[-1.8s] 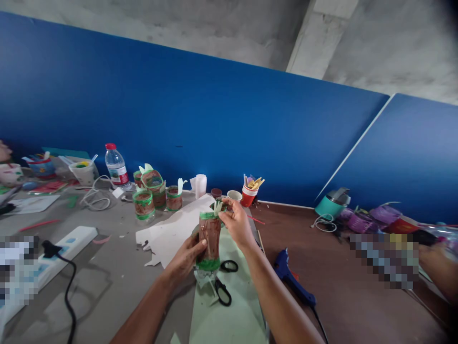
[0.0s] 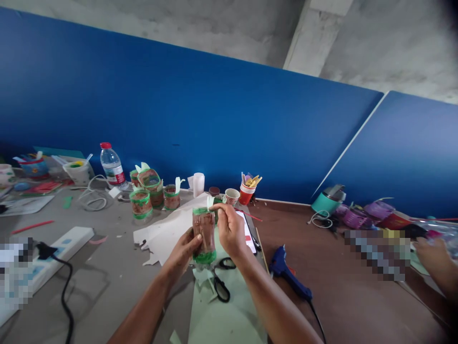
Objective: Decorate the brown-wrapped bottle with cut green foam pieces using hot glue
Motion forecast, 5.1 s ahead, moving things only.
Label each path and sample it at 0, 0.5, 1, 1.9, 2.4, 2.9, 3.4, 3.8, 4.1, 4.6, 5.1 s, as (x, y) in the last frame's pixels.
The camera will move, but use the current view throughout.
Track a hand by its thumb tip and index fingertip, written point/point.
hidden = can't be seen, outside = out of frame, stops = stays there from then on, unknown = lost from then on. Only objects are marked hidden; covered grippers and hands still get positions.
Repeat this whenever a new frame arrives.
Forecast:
brown-wrapped bottle with green trim: (204, 235) (204, 235) (203, 235) (198, 229) (197, 231) (196, 229) (196, 229) (194, 224) (187, 220) (191, 219) (186, 219)
small pale green leaf cutout: (210, 202) (209, 202) (208, 202) (205, 201) (200, 200) (195, 198) (194, 198) (200, 200) (205, 202) (207, 202) (201, 200)
left hand: (203, 235)/(209, 223) (201, 235)/(207, 223) (200, 236)/(208, 224) (200, 234)/(205, 222) (196, 232)/(203, 222) (194, 232)/(200, 224) (192, 231)/(197, 225) (199, 233)/(190, 221) (192, 231)/(177, 219) (193, 230)/(176, 216) unknown
right hand: (220, 210)/(211, 208) (223, 209)/(213, 208) (234, 204)/(223, 204) (203, 224)/(197, 215) (210, 221)/(201, 212) (222, 209)/(216, 207) (251, 195)/(252, 194) (254, 192)/(249, 197) (214, 213)/(213, 211) (216, 211)/(211, 206) (223, 205)/(218, 205)

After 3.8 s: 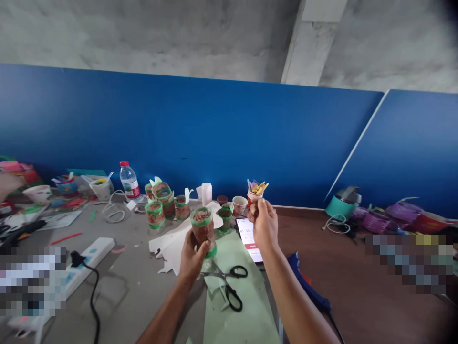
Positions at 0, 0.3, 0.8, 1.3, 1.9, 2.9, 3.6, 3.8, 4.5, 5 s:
brown-wrapped bottle with green trim: (204, 231) (198, 228) (201, 227) (197, 227) (192, 227) (203, 233) stops
small pale green leaf cutout: (209, 208) (214, 210) (216, 210) (210, 208) (203, 207) (207, 208) (206, 206) (207, 207) (199, 204) (198, 203)
left hand: (209, 240)/(200, 228) (203, 239)/(188, 227) (204, 238)/(188, 225) unknown
right hand: (259, 198)/(254, 203) (222, 220)/(221, 218) (223, 218)/(219, 213) (229, 212)/(225, 212) (224, 221)/(221, 217) (219, 221)/(214, 219) (219, 224)/(210, 212) (217, 225)/(208, 213) (229, 215)/(228, 212) (235, 210)/(232, 209)

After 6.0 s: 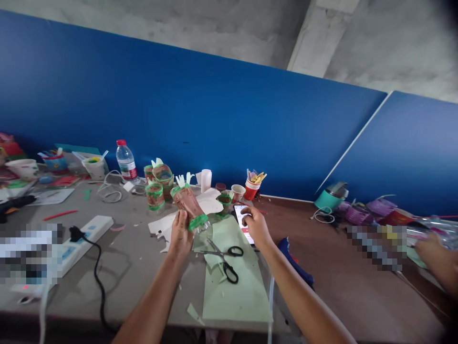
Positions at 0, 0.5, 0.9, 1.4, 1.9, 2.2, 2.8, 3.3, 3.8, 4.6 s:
brown-wrapped bottle with green trim: (190, 206) (203, 214) (212, 218) (217, 219) (220, 217) (221, 218) (220, 218) (216, 222) (217, 223) (220, 219)
small pale green leaf cutout: (181, 182) (200, 186) (214, 191) (215, 196) (216, 197) (218, 197) (215, 199) (206, 205) (210, 203) (219, 198)
left hand: (185, 210)/(189, 210) (200, 215)/(203, 211) (209, 220)/(213, 213) (202, 217)/(208, 215) (216, 223)/(215, 215) (217, 227)/(216, 216) (212, 230)/(208, 213) (211, 227)/(208, 208) (209, 225)/(204, 208) (213, 227)/(209, 214)
right hand: (245, 217)/(242, 213) (230, 214)/(231, 219) (218, 235)/(214, 222) (219, 239)/(222, 218) (219, 241)/(224, 219) (220, 240)/(225, 220) (220, 240)/(224, 220) (217, 246)/(220, 223) (219, 245)/(223, 222) (222, 239)/(228, 220)

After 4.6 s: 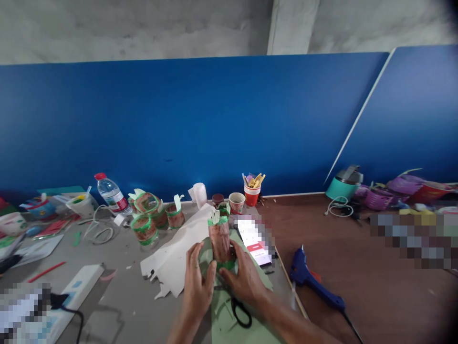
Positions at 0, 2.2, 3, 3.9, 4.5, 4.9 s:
brown-wrapped bottle with green trim: (220, 244) (220, 242) hidden (196, 235) (189, 235) (200, 238)
small pale green leaf cutout: (215, 218) (216, 217) hidden (197, 214) (190, 211) (211, 214)
black-handled scissors: (235, 303) (235, 303) (235, 303) (235, 303) (235, 303) (228, 291)
right hand: (226, 269)/(229, 242) (227, 273)/(226, 241) (240, 247)/(236, 235) (234, 255)/(226, 248) (224, 285)/(227, 280) (224, 295)/(224, 282)

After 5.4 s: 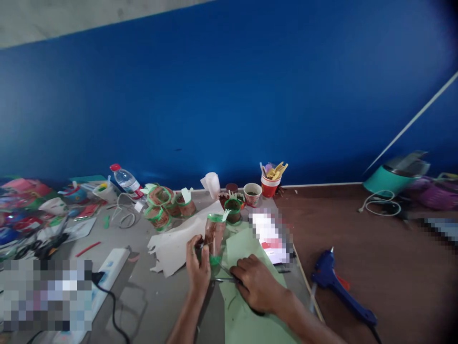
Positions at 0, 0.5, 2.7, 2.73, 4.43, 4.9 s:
brown-wrapped bottle with green trim: (215, 239) (218, 244) (110, 247) stops
small pale green leaf cutout: (225, 215) (235, 221) (76, 260) (76, 260) hidden hidden
black-handled scissors: (237, 282) (237, 270) (244, 324) (245, 326) (245, 333) (244, 330)
large white sheet with cut edges: (181, 240) (181, 240) (181, 240) (181, 240) (200, 249) (199, 259)
left hand: (204, 245)/(200, 238) (202, 243)/(197, 234) (165, 271)/(159, 258) (167, 271)/(162, 258) (176, 269)/(178, 272) (185, 298)/(188, 292)
right hand: (238, 286)/(233, 278) (241, 277)/(234, 273) unknown

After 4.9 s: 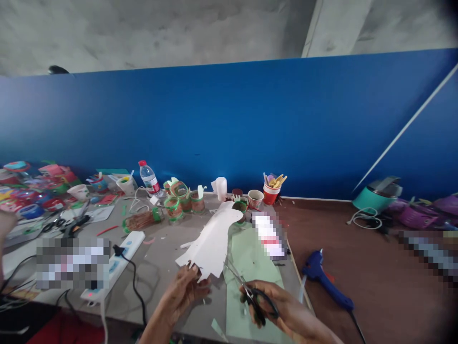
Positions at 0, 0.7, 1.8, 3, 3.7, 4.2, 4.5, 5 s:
black-handled scissors: (247, 288) (235, 303) (222, 294) (221, 288) (220, 275) (219, 277) (220, 277) (223, 278)
left hand: (199, 267)/(200, 266) (207, 280)/(202, 280) (203, 289)/(200, 288) (208, 278)/(198, 290) (207, 268)/(196, 271) (207, 270)/(198, 278) (207, 263)/(200, 276) (203, 260)/(200, 270)
right hand: (256, 295)/(244, 298) (236, 321)/(234, 318) (221, 307)/(224, 309) (222, 302)/(221, 301) (218, 284)/(217, 284) (220, 287)/(217, 287) (223, 292)/(219, 289) (227, 287)/(221, 287)

